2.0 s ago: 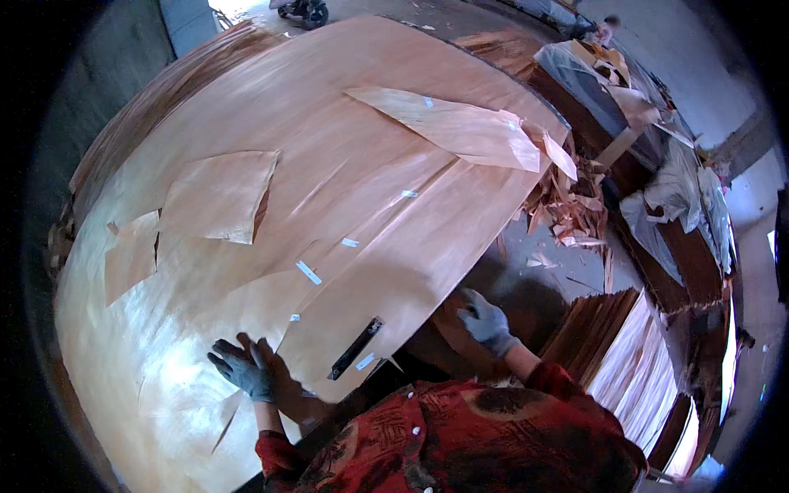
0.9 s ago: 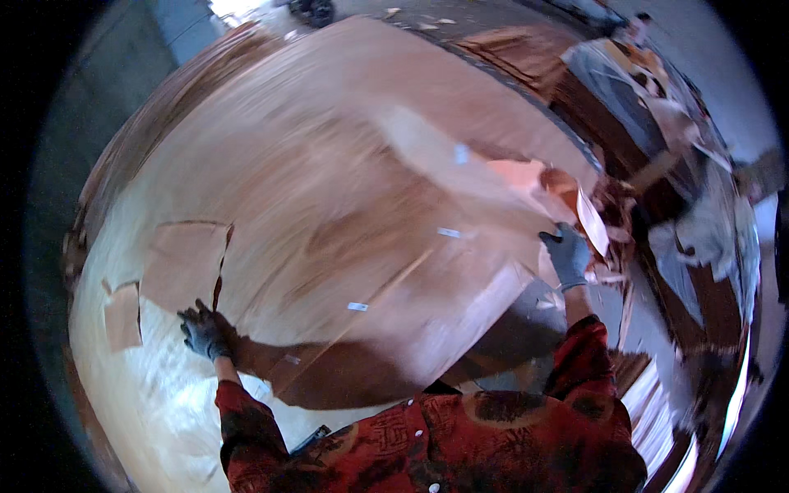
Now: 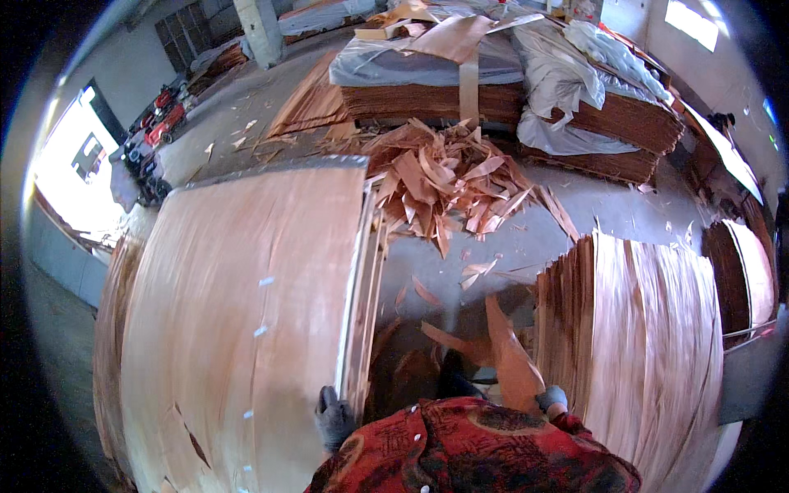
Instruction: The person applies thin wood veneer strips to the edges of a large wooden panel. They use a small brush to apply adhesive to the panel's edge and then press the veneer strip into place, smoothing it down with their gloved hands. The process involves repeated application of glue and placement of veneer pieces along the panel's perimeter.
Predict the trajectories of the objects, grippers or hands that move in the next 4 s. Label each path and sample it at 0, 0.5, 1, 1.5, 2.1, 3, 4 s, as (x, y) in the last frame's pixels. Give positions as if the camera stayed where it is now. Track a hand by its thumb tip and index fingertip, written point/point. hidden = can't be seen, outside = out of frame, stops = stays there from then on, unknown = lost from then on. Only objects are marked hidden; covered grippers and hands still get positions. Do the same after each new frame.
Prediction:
long tapered veneer scrap: (513, 357) (559, 333) (557, 237) (505, 161) hidden hidden hidden
white perforated tape strip: hidden hidden (304, 188) (304, 188) (304, 188) (302, 171) (262, 160)
left hand: (341, 406)/(331, 391) (334, 327)/(323, 303) (330, 201)/(312, 186) (330, 221)/(312, 214) (348, 198)/(326, 200) (343, 192)/(334, 192) (272, 162)/(273, 168)
right hand: (539, 394)/(546, 394) (578, 364)/(583, 366) (572, 263)/(577, 268) (541, 181)/(546, 183) (428, 152)/(431, 154) (314, 161)/(315, 164) (272, 158)/(272, 161)

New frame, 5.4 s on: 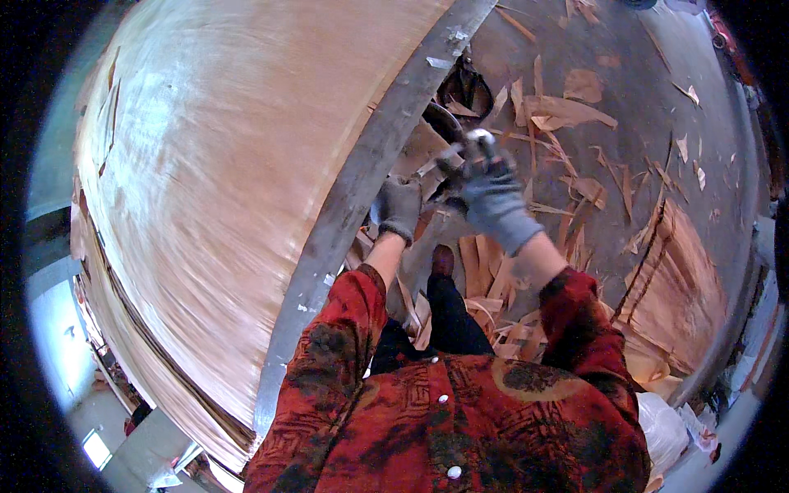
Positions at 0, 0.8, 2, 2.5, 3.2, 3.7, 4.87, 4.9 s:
white perforated tape strip: (432, 165) (439, 114) (251, 446) (235, 461) (225, 439) (300, 454) (405, 194) (404, 200)
left hand: (415, 179)/(410, 189) (328, 405)/(333, 415) (263, 450)/(244, 437) (245, 462)/(238, 460) (258, 459)/(261, 452) (289, 449)/(278, 454) (397, 208)/(403, 204) (393, 216)/(397, 208)
right hand: (453, 194)/(446, 163) (431, 198)/(427, 158) (248, 449)/(248, 449) (225, 460)/(225, 458) (230, 442)/(228, 443) (309, 450)/(303, 445) (417, 202)/(407, 170) (418, 204)/(408, 170)

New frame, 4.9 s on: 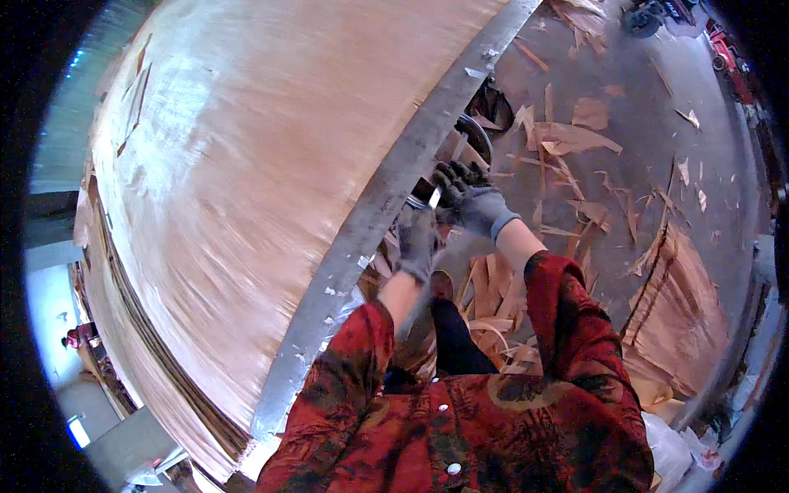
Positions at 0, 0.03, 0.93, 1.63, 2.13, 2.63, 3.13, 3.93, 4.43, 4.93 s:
white perforated tape strip: (435, 197) (434, 203) (224, 428) (210, 458) (176, 424) (136, 357) (111, 293) (99, 203) (95, 196) (102, 164)
left hand: (428, 209)/(431, 207) (424, 215)/(426, 210) (282, 450)/(250, 427) (212, 482)/(207, 475) (187, 432)/(185, 429) (141, 363)/(142, 360) (114, 309)/(114, 303) (97, 207)/(91, 197) (107, 153)/(96, 145) (112, 127)/(110, 112)
right hand: (446, 207)/(438, 175) (445, 208)/(438, 175) (247, 445)/(253, 442) (207, 432)/(209, 432) (186, 416)/(179, 406) (131, 359)/(132, 360) (102, 272)/(105, 274) (98, 195)/(101, 200) (95, 178)/(98, 182) (107, 143)/(109, 147)

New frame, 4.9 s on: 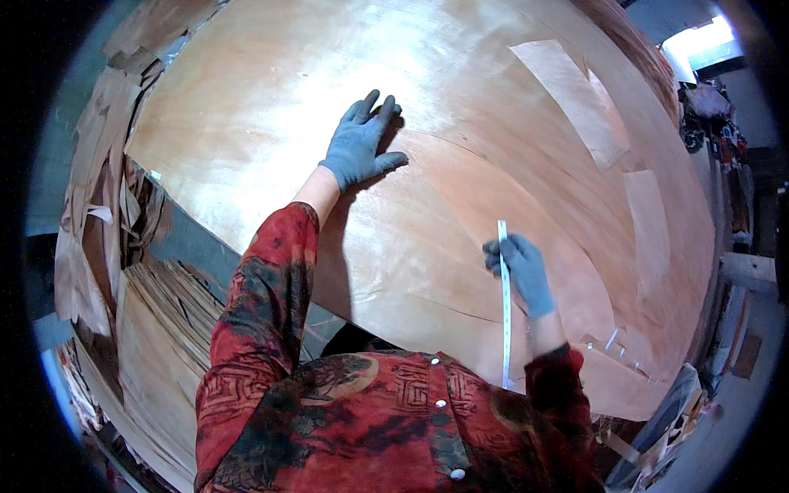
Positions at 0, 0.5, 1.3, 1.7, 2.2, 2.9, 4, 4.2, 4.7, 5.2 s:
white perforated tape strip: (505, 302) (499, 215) (487, 217) (414, 163) (560, 281) (525, 286) (547, 275) (550, 273) (532, 273) (543, 304)
left hand: (403, 155)/(391, 97) (411, 159)/(395, 96) (412, 106)/(396, 60) (426, 101)/(418, 65) (420, 100)/(409, 62) (549, 246)/(583, 228) (431, 254)/(448, 214) (446, 272)/(470, 247) (489, 221)/(501, 192) (560, 252)/(587, 221)
right hand: (505, 240)/(493, 248) (451, 133)/(455, 138) (427, 129)/(441, 123) (426, 166)/(427, 175) (633, 319)/(630, 311) (558, 237)/(552, 247) (473, 255)/(483, 257) (478, 249)/(492, 254) (477, 267)/(481, 267) (601, 289)/(591, 292)

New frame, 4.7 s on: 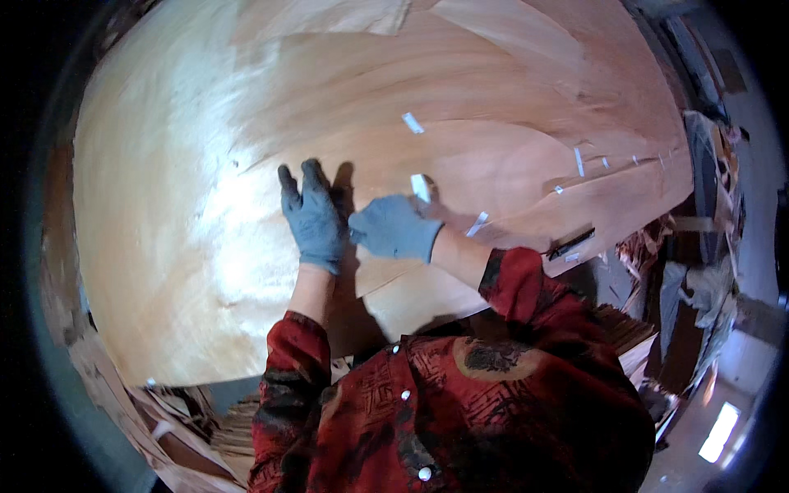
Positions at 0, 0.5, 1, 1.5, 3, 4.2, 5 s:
white perforated tape strip: (420, 187) (472, 196) (474, 209) (483, 215) (488, 307) (434, 314) (384, 273)
left hand: (336, 187)/(313, 161) (424, 145)/(411, 96) (498, 152)/(525, 132) (483, 148)/(498, 106) (407, 285)/(423, 262) (326, 324)/(315, 307) (337, 317)/(342, 295)
right hand: (361, 235)/(368, 229) (519, 128)/(512, 140) (516, 143)/(510, 159) (514, 245)/(502, 248) (426, 261)/(436, 274) (349, 298)/(364, 308) (394, 279)/(402, 283)

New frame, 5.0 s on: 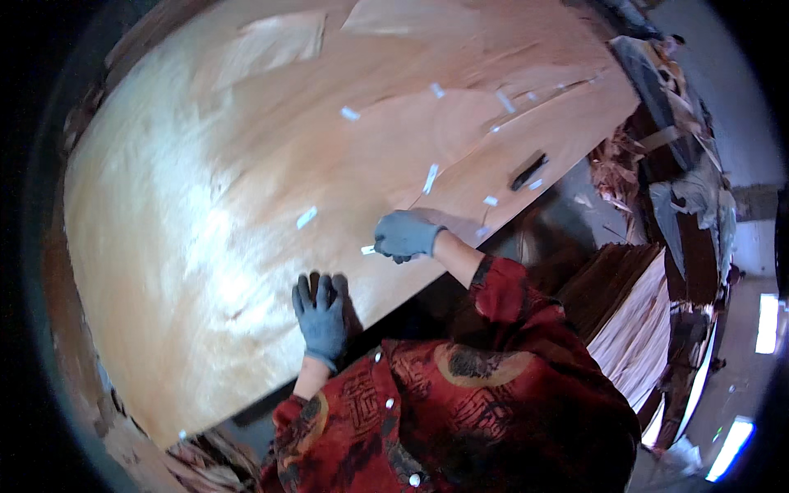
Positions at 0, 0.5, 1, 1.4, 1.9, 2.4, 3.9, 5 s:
white perforated tape strip: (370, 249) (656, 176) (425, 155) (370, 146) (219, 208) (244, 178) hidden outside
rectangular veneer patch: (407, 17) (407, 17) (407, 17) (407, 17) (415, 25) (259, 24) (436, 88) outside
rectangular veneer patch with ragged edge: (271, 47) (271, 47) (271, 47) (271, 47) (271, 47) (271, 47) (379, 104) outside
black utility knife: (529, 171) (529, 171) (529, 171) (529, 171) (529, 171) (529, 171) (529, 171) (404, 180)
left hand: (340, 304)/(338, 281) (347, 298)/(347, 275) (436, 171)/(435, 160) (362, 154)/(366, 143) (194, 253)/(198, 227) (197, 235)/(204, 211) (331, 236)/(299, 159) outside
right hand: (380, 251)/(389, 254) (654, 178)/(646, 176) (446, 153)/(440, 155) (388, 145)/(379, 143) (454, 50)/(458, 39) (324, 27)/(332, 26) (421, 155)/(414, 145) (402, 186)/(400, 173)

